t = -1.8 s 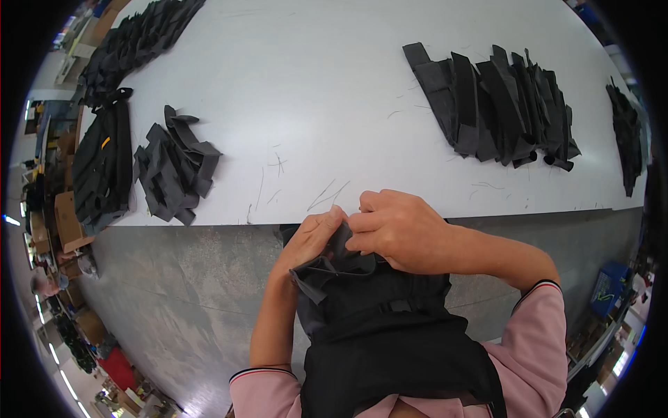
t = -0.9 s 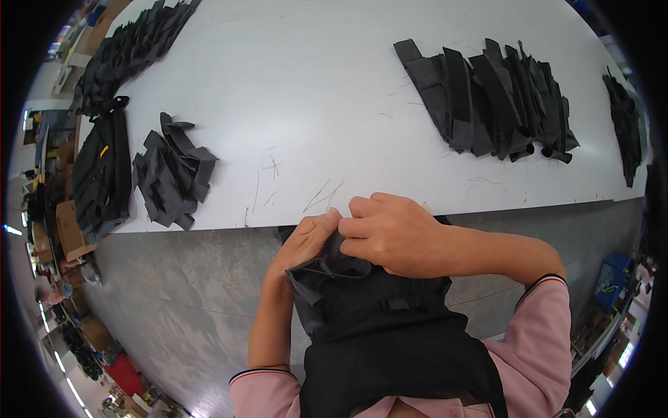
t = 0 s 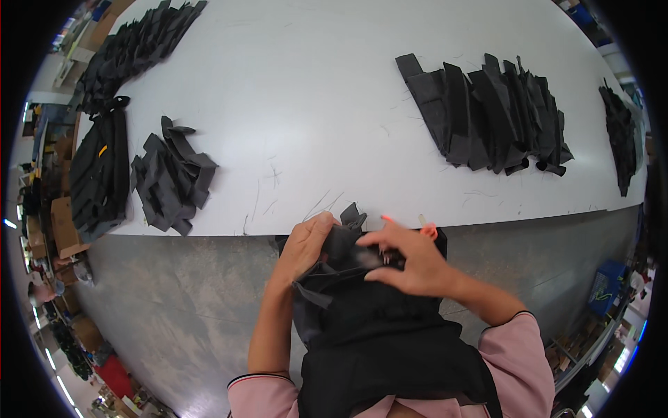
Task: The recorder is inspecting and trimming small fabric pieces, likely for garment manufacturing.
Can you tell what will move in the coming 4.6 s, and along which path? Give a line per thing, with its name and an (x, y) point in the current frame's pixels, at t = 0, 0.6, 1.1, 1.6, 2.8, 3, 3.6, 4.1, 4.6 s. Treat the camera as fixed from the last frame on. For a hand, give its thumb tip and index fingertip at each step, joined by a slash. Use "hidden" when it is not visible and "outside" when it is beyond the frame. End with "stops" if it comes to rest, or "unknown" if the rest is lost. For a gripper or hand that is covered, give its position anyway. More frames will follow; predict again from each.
dark gray fabric piece: (334, 261) (342, 221) (330, 214) (336, 214) (318, 218) (317, 226) (304, 212) (300, 210) (298, 209)
thread snips with orange cord: (380, 258) (373, 227) (375, 233) (369, 230) (352, 239) (357, 223) (337, 247) (337, 247) (339, 266)
left hand: (328, 211)/(341, 236) (341, 248)/(344, 211) (344, 243)/(333, 205) (347, 245)/(339, 209) (320, 242)/(334, 200) (320, 239)/(334, 197) (314, 213)/(321, 188) (274, 211)/(314, 184) (259, 210)/(308, 178)
right hand: (371, 273)/(364, 243) (362, 229)/(357, 223) (382, 244)/(374, 223) (378, 234)/(371, 221) (357, 243)/(352, 228) (354, 235)/(349, 216) (346, 250)/(334, 235) (344, 250)/(333, 235) (339, 279)/(333, 261)

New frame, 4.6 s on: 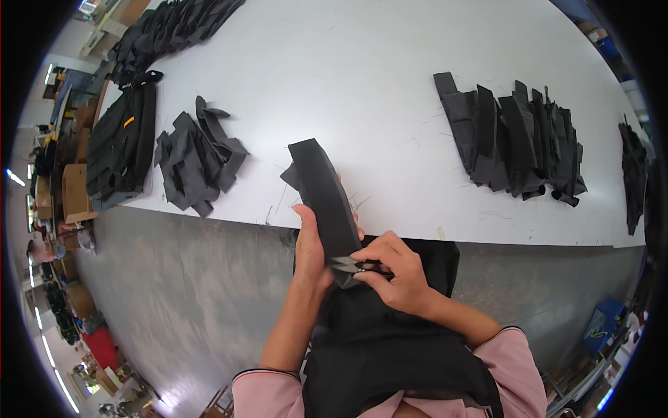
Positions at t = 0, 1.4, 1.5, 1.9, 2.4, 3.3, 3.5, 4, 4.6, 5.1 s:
dark gray fabric piece: (326, 207) (322, 211) (324, 211) (324, 207) (326, 209) (337, 214) (342, 215) (337, 225) (337, 229) (333, 233)
thread snips with orange cord: (359, 266) (359, 272) (365, 271) (383, 237) (379, 238) (386, 241) (394, 243) (387, 262) (356, 268) (354, 271)
left hand: (289, 202)/(338, 178) (281, 201)/(325, 175) (285, 200)/(325, 178) (289, 203)/(337, 207) (292, 204)/(334, 205) (313, 204)/(340, 210) (319, 205)/(339, 210) (318, 208)/(335, 222) (341, 211)/(343, 235) (336, 212)/(342, 239)
right hand: (357, 279)/(354, 261) (364, 278)/(363, 266) (367, 275)/(367, 262) (382, 245)/(385, 230) (378, 243)/(383, 230) (385, 249)/(390, 234) (395, 250)/(400, 235) (391, 265)/(389, 253) (359, 272)/(357, 260) (358, 275)/(358, 264)

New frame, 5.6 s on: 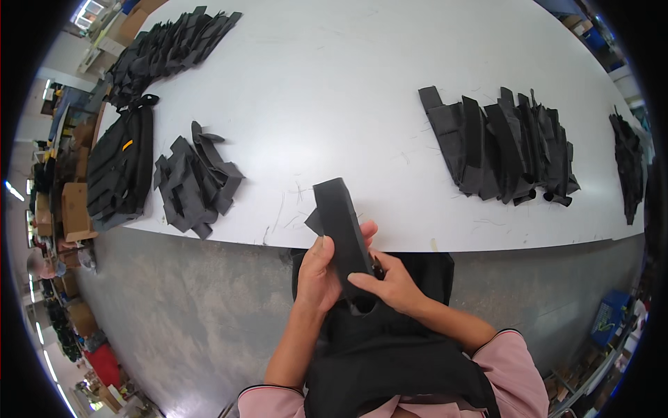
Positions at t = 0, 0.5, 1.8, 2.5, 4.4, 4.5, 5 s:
dark gray fabric piece: (343, 241) (341, 243) (354, 253) (354, 269) (345, 291) stops
thread snips with orange cord: (377, 268) (378, 229) (373, 234) (392, 215) (406, 243) (408, 244) (409, 250)
left hand: (323, 232)/(353, 223) (324, 233)/(341, 223) (335, 239)/(361, 236) (342, 235)/(376, 225) (351, 261)/(381, 253) (353, 263)/(383, 255) (355, 264)/(388, 261)
right hand: (349, 278)/(349, 266) (380, 235)/(378, 218) (376, 240)/(375, 224) (390, 221)/(390, 206) (419, 247)/(414, 235) (420, 250)/(410, 237) (421, 255)/(412, 242)

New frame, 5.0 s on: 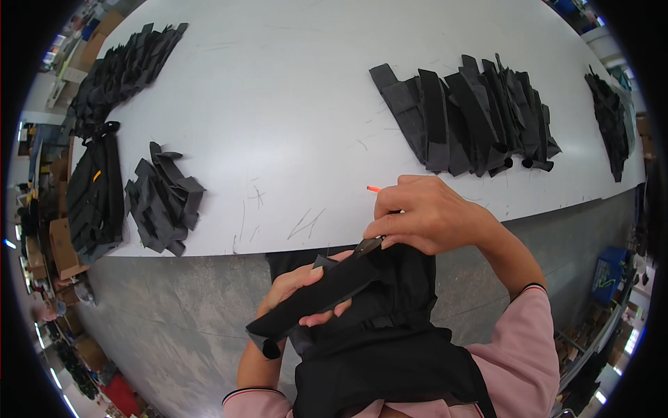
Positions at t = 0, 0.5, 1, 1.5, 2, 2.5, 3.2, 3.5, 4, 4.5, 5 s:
dark gray fabric piece: (315, 296) (314, 298) (318, 295) (318, 289) (318, 297) (340, 273) (330, 250) (336, 248) (323, 262) (330, 266) (327, 260)
thread snips with orange cord: (372, 243) (373, 246) (383, 240) (381, 230) (376, 244) (378, 239) (372, 223) (356, 196) (360, 235) (354, 233) (355, 239)
left hand: (319, 265)/(357, 255) (320, 266)/(355, 255) (324, 264)/(358, 253) (324, 254)/(352, 238) (320, 262)/(355, 251) (338, 273)/(348, 248) (345, 257)/(315, 218) (361, 267)/(316, 210) (328, 244)/(343, 240) (316, 246)/(346, 248) (338, 248)/(340, 240)
right hand: (387, 247)/(373, 235) (387, 247)/(375, 237) (392, 246)/(382, 232) (381, 238)/(379, 223) (381, 250)/(374, 236) (377, 245)/(372, 230) (366, 227)/(364, 217) (334, 211)/(330, 210) (364, 237)/(362, 221) (354, 239)/(348, 227) (356, 241)/(354, 228)

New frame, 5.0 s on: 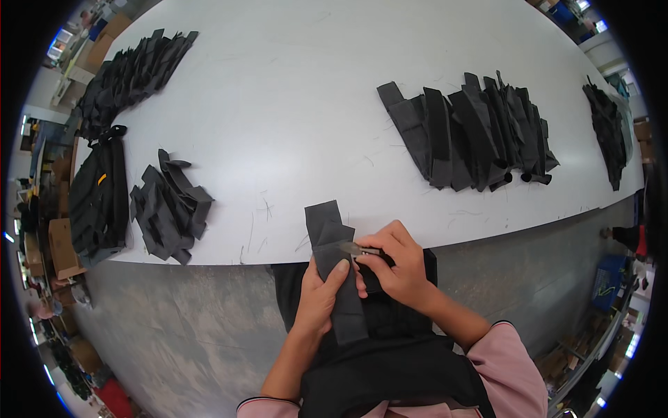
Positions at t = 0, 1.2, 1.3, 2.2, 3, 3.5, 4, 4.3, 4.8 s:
dark gray fabric piece: (336, 272) (339, 273) (338, 273) (341, 270) (343, 271) (346, 258) (348, 248) (346, 247) (349, 264)
thread snips with orange cord: (364, 252) (366, 248) (368, 247) (353, 254) (362, 262) (361, 271) (370, 271) (381, 257) (372, 249)
left hand: (348, 260)/(349, 252) (351, 261)/(347, 253) (351, 261)/(347, 254) (356, 268)/(349, 254) (358, 269)/(350, 255) (358, 268)/(350, 254) (353, 260)/(337, 239) (352, 260)/(336, 241) (362, 264)/(347, 248)
right hand: (365, 254)/(364, 242) (370, 252)/(370, 241) (373, 251)/(373, 241) (357, 260)/(355, 247) (362, 269)/(356, 259) (361, 288)/(351, 274) (358, 267)/(362, 270) (356, 264)/(360, 262) (374, 256)/(375, 238)

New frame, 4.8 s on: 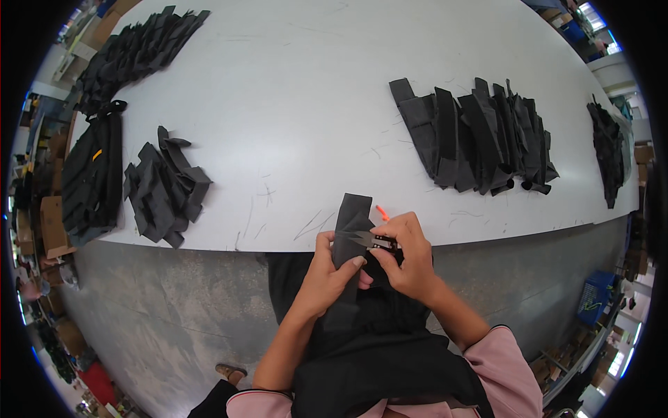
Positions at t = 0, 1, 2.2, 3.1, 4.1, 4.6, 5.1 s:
dark gray fabric piece: (348, 256) (347, 253) (333, 248) (338, 248) (341, 245) stops
thread snips with orange cord: (374, 241) (379, 243) (369, 228) (353, 235) (351, 231) (348, 225) (354, 227)
left hand: (362, 257)/(347, 239) (358, 255)/(349, 243) (334, 249)/(342, 239) (344, 255)/(337, 234) stops
right hand: (375, 249)/(379, 231) (361, 247)/(367, 235) (367, 234)/(372, 215) (361, 241)/(355, 221) (358, 238)/(355, 221) (360, 248)/(355, 220) (360, 238)/(359, 216)

